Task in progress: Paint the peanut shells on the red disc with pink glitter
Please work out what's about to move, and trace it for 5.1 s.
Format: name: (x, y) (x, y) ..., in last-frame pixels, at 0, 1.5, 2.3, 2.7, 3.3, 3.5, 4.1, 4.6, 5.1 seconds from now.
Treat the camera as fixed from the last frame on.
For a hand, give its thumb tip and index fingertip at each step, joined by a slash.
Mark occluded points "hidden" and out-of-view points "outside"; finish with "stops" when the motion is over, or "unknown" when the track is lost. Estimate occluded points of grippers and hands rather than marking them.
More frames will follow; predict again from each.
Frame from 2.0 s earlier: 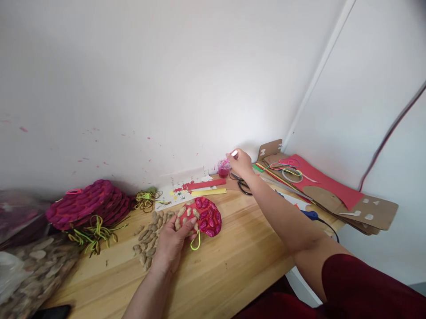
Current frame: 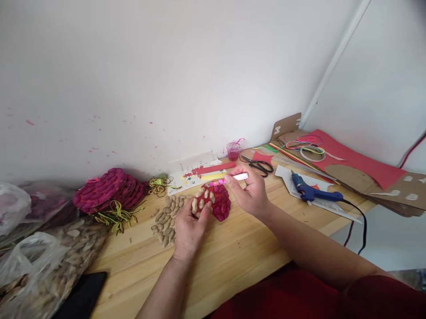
white-handled paintbrush: (232, 179) (228, 188) (232, 185) (232, 184) (235, 181) (234, 183) (237, 182) (236, 182) (240, 178)
right hand: (227, 177)/(230, 178) (222, 186)/(224, 189) (226, 183)/(230, 186) (226, 183)/(231, 186) (229, 181)/(234, 182) (228, 182)/(233, 185) (229, 182)/(233, 183) (229, 181)/(234, 183) (233, 177)/(238, 179)

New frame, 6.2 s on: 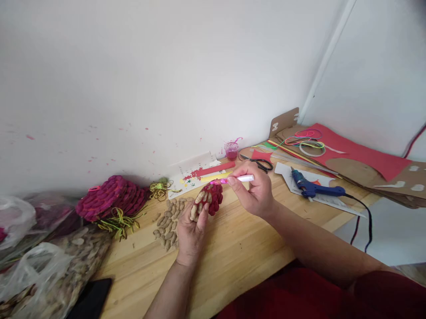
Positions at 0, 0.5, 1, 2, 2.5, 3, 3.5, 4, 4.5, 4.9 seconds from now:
left hand: (206, 205)/(208, 208) (206, 205)/(208, 207) (206, 205)/(208, 207) (206, 205)/(208, 206) (206, 204)/(207, 202) (205, 203)/(207, 201) (205, 204)/(207, 203) (206, 203)/(208, 199) stops

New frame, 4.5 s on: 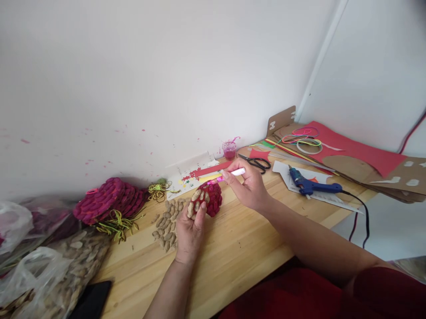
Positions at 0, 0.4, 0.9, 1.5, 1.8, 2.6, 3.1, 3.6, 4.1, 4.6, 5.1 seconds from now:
white-handled paintbrush: (229, 175) (230, 175) (230, 174) (227, 175) (226, 177) (221, 183) (225, 176) (225, 178) (227, 177) (220, 182) (219, 184)
left hand: (205, 204)/(206, 199) (204, 203)/(205, 198) (205, 203)/(205, 198) (204, 202)/(202, 196) (204, 201)/(202, 197) (201, 200)/(202, 198) (198, 199)/(199, 200) (199, 200)/(201, 198) stops
right hand: (224, 173)/(228, 176) (224, 174)/(228, 176) (225, 172)/(229, 175) (223, 172)/(228, 175) (222, 174)/(226, 177) (218, 180)/(222, 183) (222, 175)/(225, 176) (222, 176)/(225, 178) (222, 176)/(224, 178) (217, 182)/(220, 183) (217, 182)/(219, 184)

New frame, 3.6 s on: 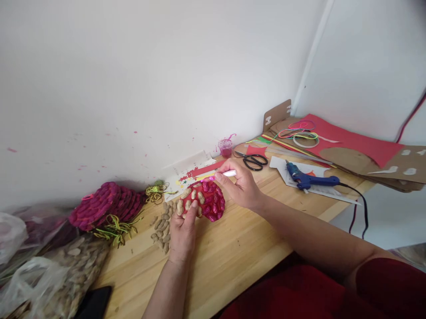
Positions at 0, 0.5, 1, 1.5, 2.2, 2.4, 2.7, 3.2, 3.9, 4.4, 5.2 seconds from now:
white-handled paintbrush: (220, 176) (222, 175) (215, 181) (214, 183) (214, 181) (214, 184) (214, 181) (213, 183) (216, 181) stops
right hand: (217, 175)/(220, 177) (217, 174)/(220, 177) (212, 181)/(215, 182) stops

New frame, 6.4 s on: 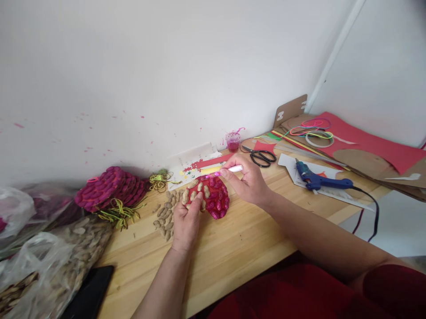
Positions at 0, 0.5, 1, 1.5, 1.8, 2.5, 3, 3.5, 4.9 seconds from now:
red disc with peanut shells: (208, 197) (207, 196) (207, 197) (207, 197) (209, 200) (208, 205) (207, 204) (203, 206) (206, 212)
white-handled paintbrush: (226, 171) (227, 171) (226, 171) (226, 174) (224, 175) (218, 184) (245, 127) (238, 133) (213, 185)
left hand: (202, 192)/(204, 187) (202, 192)/(206, 190) (203, 192)/(204, 186) (202, 192)/(202, 186) (202, 193)/(203, 187) (203, 193)/(200, 185) (203, 193)/(194, 182) (198, 192)/(190, 180) (200, 194)/(196, 183)
right hand: (222, 170)/(226, 172) (223, 169)/(227, 172) (222, 169)/(226, 171) (221, 172)/(225, 175) (219, 175)/(223, 177) (214, 185)/(217, 186) (240, 126)/(243, 129) (232, 135)/(236, 136) (208, 186)/(213, 186)

